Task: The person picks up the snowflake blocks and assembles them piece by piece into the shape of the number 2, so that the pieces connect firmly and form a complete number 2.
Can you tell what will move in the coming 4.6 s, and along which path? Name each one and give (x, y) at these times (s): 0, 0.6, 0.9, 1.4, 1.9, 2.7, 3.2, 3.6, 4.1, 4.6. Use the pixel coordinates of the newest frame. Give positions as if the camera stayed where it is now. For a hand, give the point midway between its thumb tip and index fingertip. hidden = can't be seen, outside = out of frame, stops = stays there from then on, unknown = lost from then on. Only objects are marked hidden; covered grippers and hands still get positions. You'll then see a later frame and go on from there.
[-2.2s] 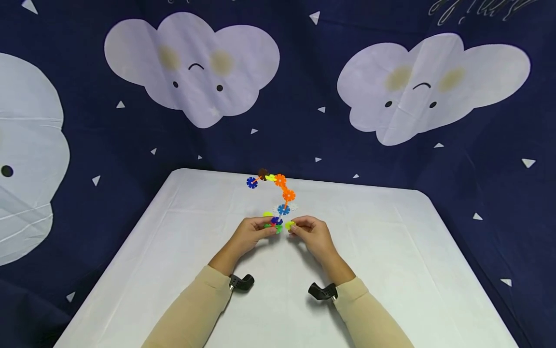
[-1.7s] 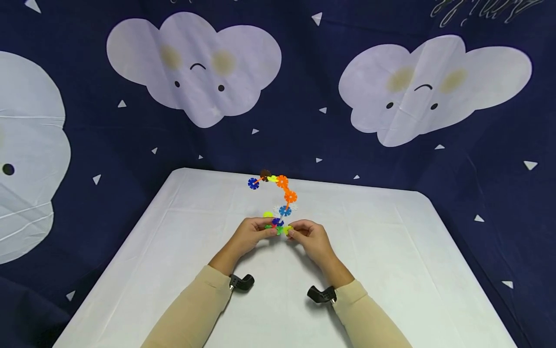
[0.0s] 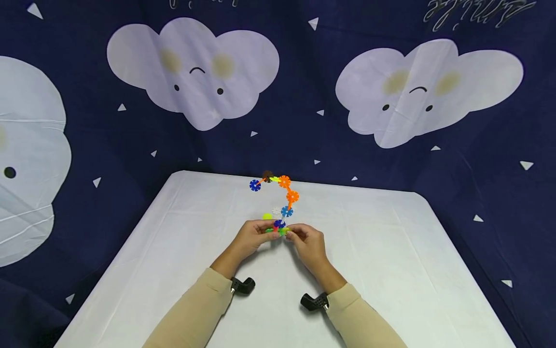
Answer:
white snowflake block: (292, 208) (292, 208) (292, 208) (292, 209) (292, 209) (293, 226) (291, 228) (292, 232) (289, 231) (288, 228)
right hand: (288, 232) (289, 230) (298, 219) (292, 210) (292, 209) (297, 222) (293, 224) stops

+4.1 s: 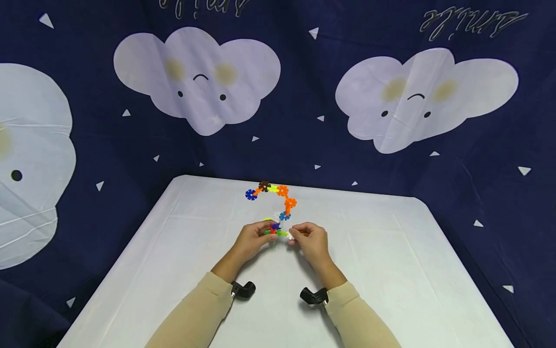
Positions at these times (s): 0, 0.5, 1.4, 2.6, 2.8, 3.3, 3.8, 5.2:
multicolored snowflake block assembly: (284, 216) (284, 213) (266, 201) (262, 200) (263, 200) (267, 201) (270, 202) (271, 204)
yellow-green snowflake block: (283, 233) (283, 231) (269, 219) (267, 218) (267, 218) (270, 220) (272, 223) (273, 224)
white snowflake block: (290, 235) (289, 233) (278, 218) (276, 216) (276, 216) (278, 218) (280, 220) (281, 223)
orange snowflake block: hidden hidden (264, 229) (272, 230) (276, 231) (294, 220) (290, 220) (287, 222)
left hand: (278, 230) (278, 229) (264, 217) (260, 216) (260, 216) (263, 219) stops
right hand: (291, 230) (291, 229) (285, 227) (270, 231) (275, 231) (295, 219) (293, 218) (290, 222)

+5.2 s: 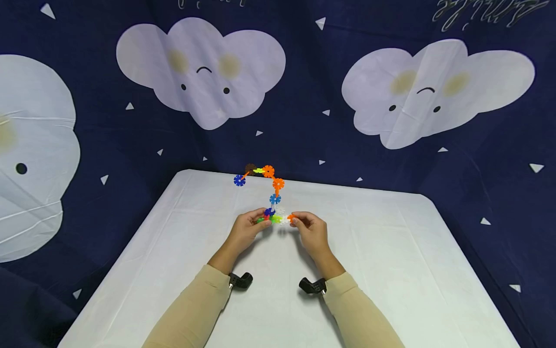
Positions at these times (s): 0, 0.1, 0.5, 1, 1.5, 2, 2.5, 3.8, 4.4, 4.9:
right hand: (293, 218) (293, 218) (295, 213) (289, 223) (282, 222) (289, 220) (296, 215) stops

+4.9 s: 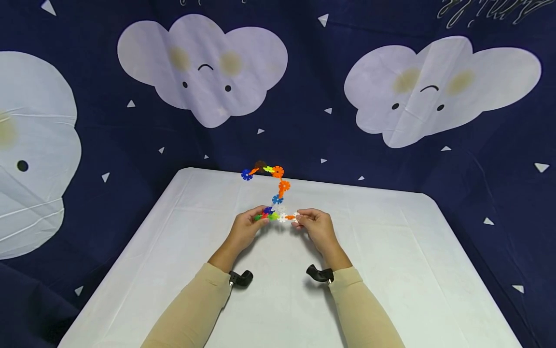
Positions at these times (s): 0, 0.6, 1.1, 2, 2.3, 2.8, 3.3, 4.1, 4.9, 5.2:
multicolored snowflake block assembly: (277, 199) (280, 201) (274, 195) (260, 188) (260, 188) (262, 187) (267, 191) (270, 193) stops
yellow-green snowflake block: (275, 217) (274, 219) (273, 214) (261, 205) (262, 205) (262, 205) (267, 208) (270, 211) stops
white snowflake block: (282, 217) (282, 220) (281, 213) (269, 203) (269, 204) (269, 204) (274, 207) (278, 210) stops
orange snowflake block: (290, 217) (290, 219) (289, 212) (277, 202) (276, 201) (276, 201) (282, 206) (285, 209) stops
white snowflake block: (295, 217) (294, 220) (297, 211) (284, 200) (283, 200) (283, 200) (290, 205) (293, 208) stops
yellow-green snowflake block: (272, 216) (272, 216) (272, 216) (272, 216) (272, 215) (275, 220) (299, 208) stops
left hand: (270, 214) (270, 215) (267, 210) (257, 203) (256, 203) (257, 204) (261, 206) stops
right hand: (298, 215) (297, 216) (304, 206) (278, 215) (272, 215) (275, 220) (301, 209) stops

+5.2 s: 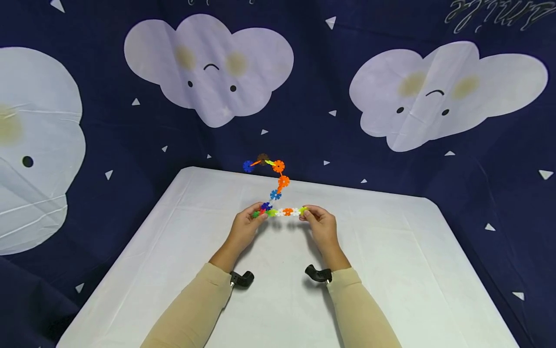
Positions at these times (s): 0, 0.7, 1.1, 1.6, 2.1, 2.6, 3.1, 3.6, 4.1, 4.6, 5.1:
multicolored snowflake block assembly: (275, 195) (276, 196) (280, 198) (278, 195) (274, 193) (266, 189) stops
yellow-green snowflake block: (272, 213) (273, 214) (273, 215) (271, 214) (269, 214) (263, 209) stops
white snowflake block: (280, 213) (281, 213) (281, 215) (279, 214) (276, 214) (271, 208) stops
orange snowflake block: (288, 212) (289, 212) (288, 213) (286, 212) (283, 213) (279, 208) stops
white snowflake block: (295, 212) (296, 212) (295, 213) (294, 212) (291, 214) (286, 208) stops
yellow-green snowflake block: (302, 210) (303, 210) (302, 211) (301, 210) (298, 212) (293, 206) stops
white snowflake block: hidden hidden hidden hidden hidden hidden hidden hidden hidden (293, 210) (308, 209)
left hand: (266, 210) (268, 211) (269, 211) (268, 208) (265, 208) (259, 204) stops
right hand: (304, 209) (305, 210) (304, 210) (303, 209) (302, 210) (290, 218) (281, 216) (272, 218) (271, 218) (291, 211) (310, 206)

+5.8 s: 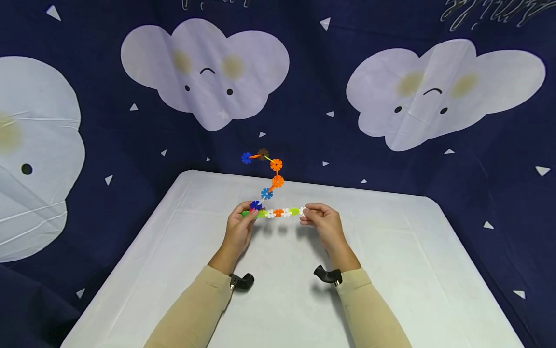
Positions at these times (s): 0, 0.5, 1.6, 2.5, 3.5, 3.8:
left hand: (258, 207) (259, 209) (260, 208) (258, 206) (269, 210) (268, 211)

